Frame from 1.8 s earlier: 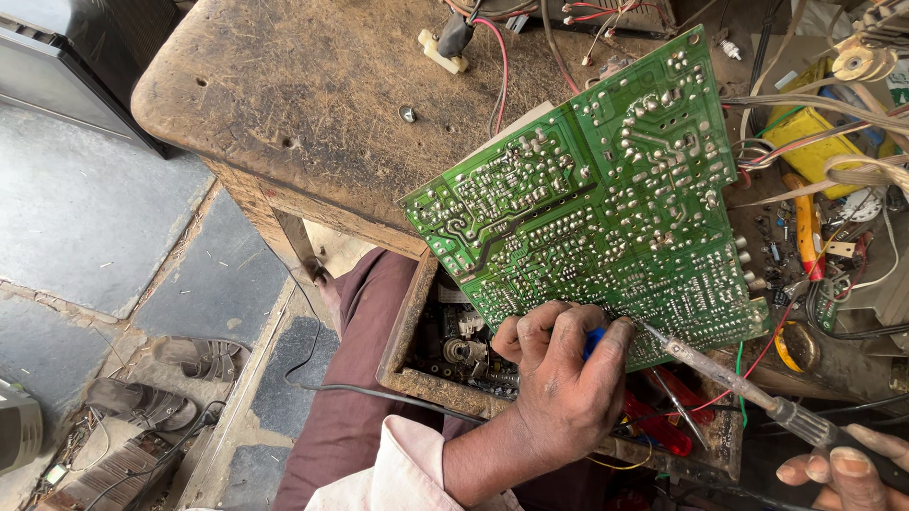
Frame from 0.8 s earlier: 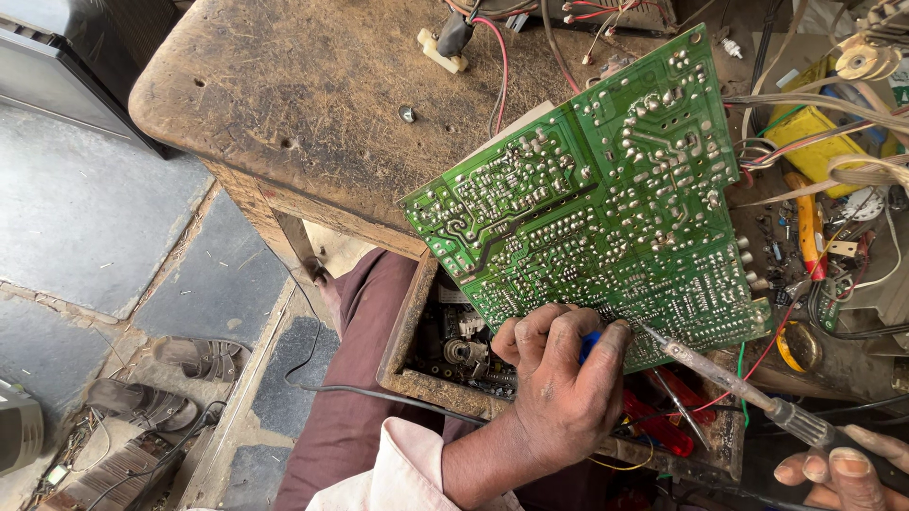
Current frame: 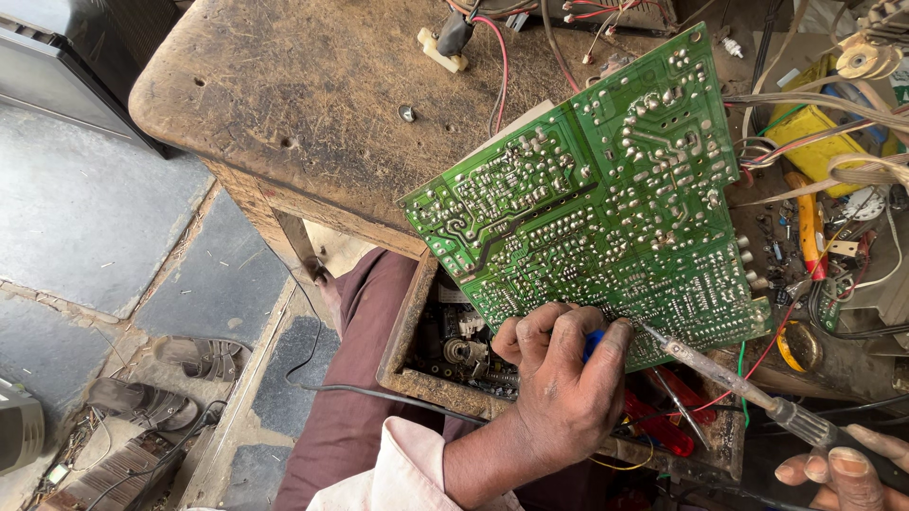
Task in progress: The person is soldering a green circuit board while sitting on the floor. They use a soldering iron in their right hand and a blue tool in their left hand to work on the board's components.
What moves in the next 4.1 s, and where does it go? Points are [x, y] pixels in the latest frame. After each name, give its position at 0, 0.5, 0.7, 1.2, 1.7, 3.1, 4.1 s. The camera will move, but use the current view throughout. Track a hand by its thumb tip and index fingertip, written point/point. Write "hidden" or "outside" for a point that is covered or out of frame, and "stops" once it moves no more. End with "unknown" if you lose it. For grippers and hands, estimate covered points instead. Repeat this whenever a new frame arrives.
right hand: [839, 422]/[791, 445] [870, 432]/[806, 445] [835, 425]/[790, 442] [837, 416]/[787, 440] [839, 425]/[783, 435] [847, 433]/[802, 439] [855, 435]/[791, 458]

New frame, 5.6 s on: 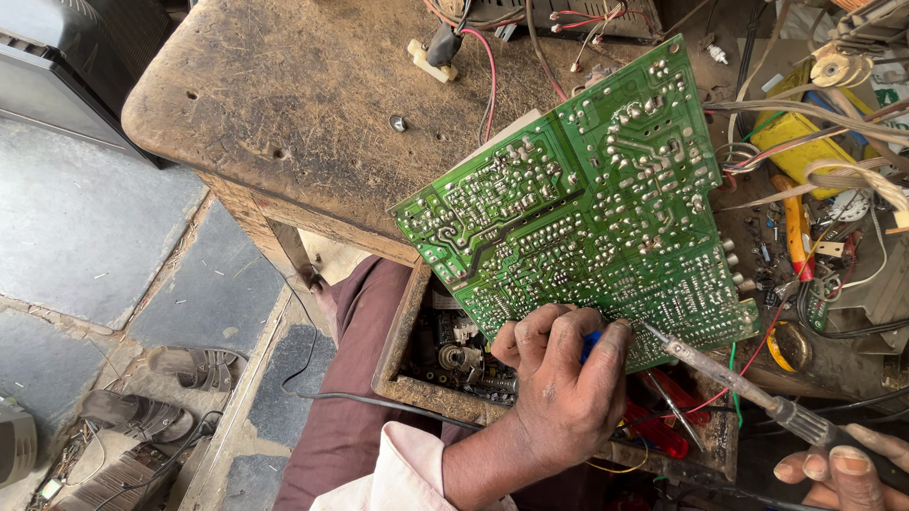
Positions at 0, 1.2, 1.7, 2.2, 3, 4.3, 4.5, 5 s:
soldering iron: [788, 413] [785, 413] [793, 418] [788, 414] [799, 394] [804, 405] stops
right hand: [845, 427]/[797, 434] [854, 429]/[793, 443] [846, 430]/[788, 439] [840, 426]/[788, 449] [848, 406]/[814, 413] [843, 405]/[787, 440] [845, 412]/[790, 436] [839, 414]/[804, 427]

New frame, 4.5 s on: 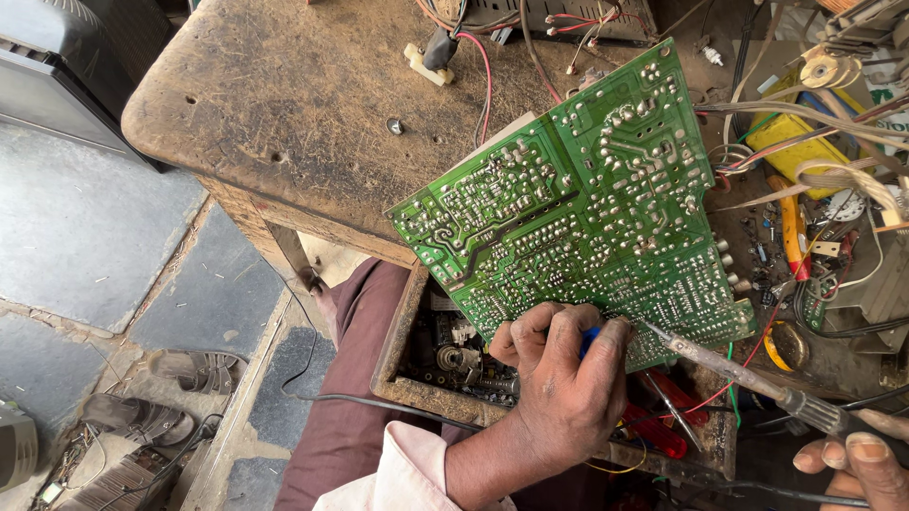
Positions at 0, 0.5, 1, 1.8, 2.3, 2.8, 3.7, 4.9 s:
soldering iron: [802, 405] [802, 400] [802, 401] [818, 407] [801, 401] [799, 398] [831, 435] [733, 453]
small blue-handled tool: [591, 336] [594, 335] [596, 334] [590, 334] [593, 334] [594, 334] [558, 369] [516, 383]
left hand: [617, 345]/[625, 323] [613, 352]/[629, 322] [614, 352]/[633, 323] [619, 342]/[628, 320] [614, 348]/[629, 324] [616, 349]/[632, 320] [599, 374]/[599, 351] [540, 401]/[546, 368]
right hand: [844, 411]/[790, 435] [838, 413]/[804, 426] [838, 402]/[805, 429] [860, 427]/[829, 445] [849, 413]/[796, 440] [848, 434]/[839, 445] [839, 440]/[806, 445] [771, 491]/[763, 487]

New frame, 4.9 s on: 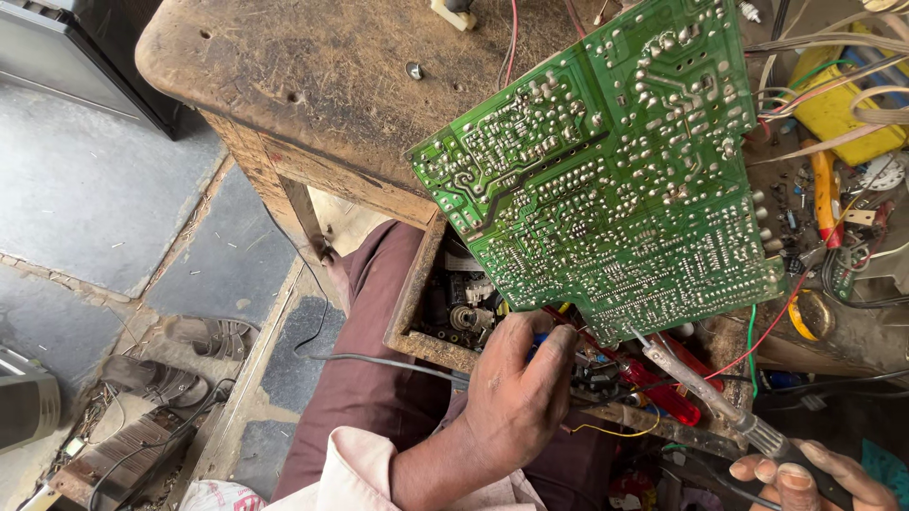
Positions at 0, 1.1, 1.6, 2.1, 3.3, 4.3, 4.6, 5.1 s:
soldering iron: [753, 430] [867, 448] [897, 353] outside stops
small blue-handled tool: [540, 339] hidden [541, 339] [562, 344] [531, 365] [524, 363] hidden hidden
green-handled screwdriver: [710, 325] [710, 325] [710, 325] [710, 325] outside outside outside outside
left hand: [564, 360]/[573, 324] [527, 367]/[531, 332] [551, 323]/[556, 304] [573, 331]/[577, 317] [551, 347]/[543, 339] [541, 346]/[536, 339] [549, 348]/[544, 337] [636, 348]/[638, 326]
right hand: [791, 469]/[782, 465] [851, 496]/[852, 485] [900, 383]/outside [764, 394]/[780, 383] outside [842, 319]/[882, 320] [862, 346]/[902, 357] [763, 400]/[809, 419]

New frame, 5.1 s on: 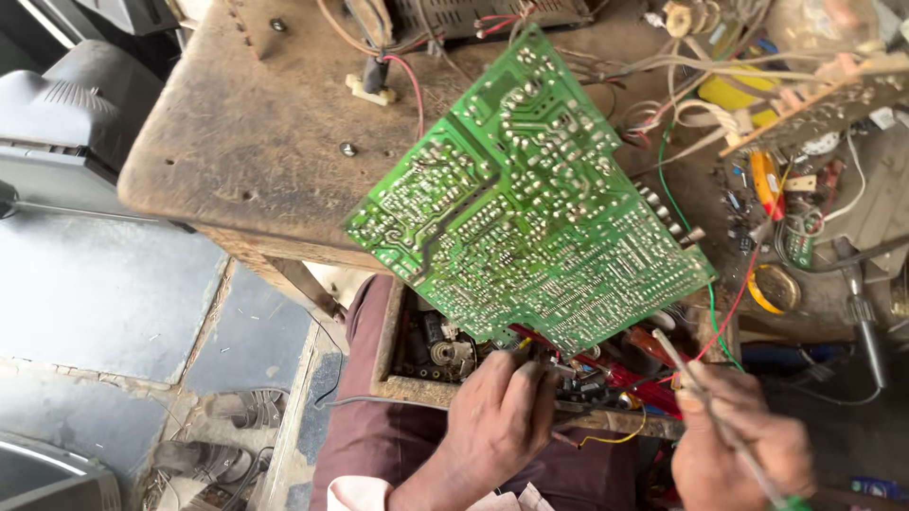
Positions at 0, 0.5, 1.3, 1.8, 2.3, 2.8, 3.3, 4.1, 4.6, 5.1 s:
green-handled screwdriver: [747, 457] [645, 427] [608, 424] [591, 429] [588, 428] [582, 431] [583, 431] [589, 434] [593, 433] [602, 432]
left hand: [552, 379]/[541, 361] [539, 375]/[516, 360] [533, 372]/[512, 359] [528, 375]/[513, 354] [527, 377]/[516, 356] stops
right hand: [694, 392]/[735, 401] [593, 347]/[624, 359] [566, 354]/[588, 362] [555, 360]/[574, 366] [553, 360]/[571, 364] [547, 367]/[560, 369] [545, 370]/[561, 370] [547, 372]/[565, 375] [545, 373]/[572, 374] [554, 361]/[578, 362]

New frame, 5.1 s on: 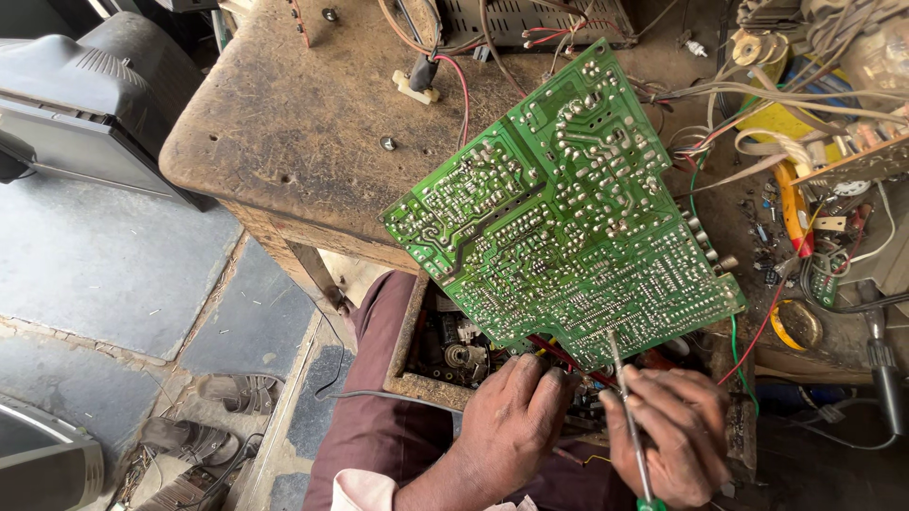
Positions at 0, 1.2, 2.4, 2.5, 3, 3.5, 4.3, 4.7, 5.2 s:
soldering iron: [881, 355] [881, 355] [881, 355] [881, 355] [879, 355] [877, 407] [736, 439] [734, 434] [730, 428]
green-handled screwdriver: [642, 468] [683, 501] [686, 384] stops
left hand: [566, 402]/[563, 375] [553, 400]/[562, 358] [548, 390]/[547, 357] [552, 383]/[550, 351] [553, 379]/[558, 354] [561, 374]/[556, 351] stops
right hand: [600, 386]/[629, 392] [643, 421]/[648, 412] [833, 442]/[860, 431] [870, 436]/[907, 440] [873, 390]/[868, 388] [826, 449]/[826, 448] [808, 480]/[812, 482] [814, 487]/[813, 488] [800, 480]/[804, 493]

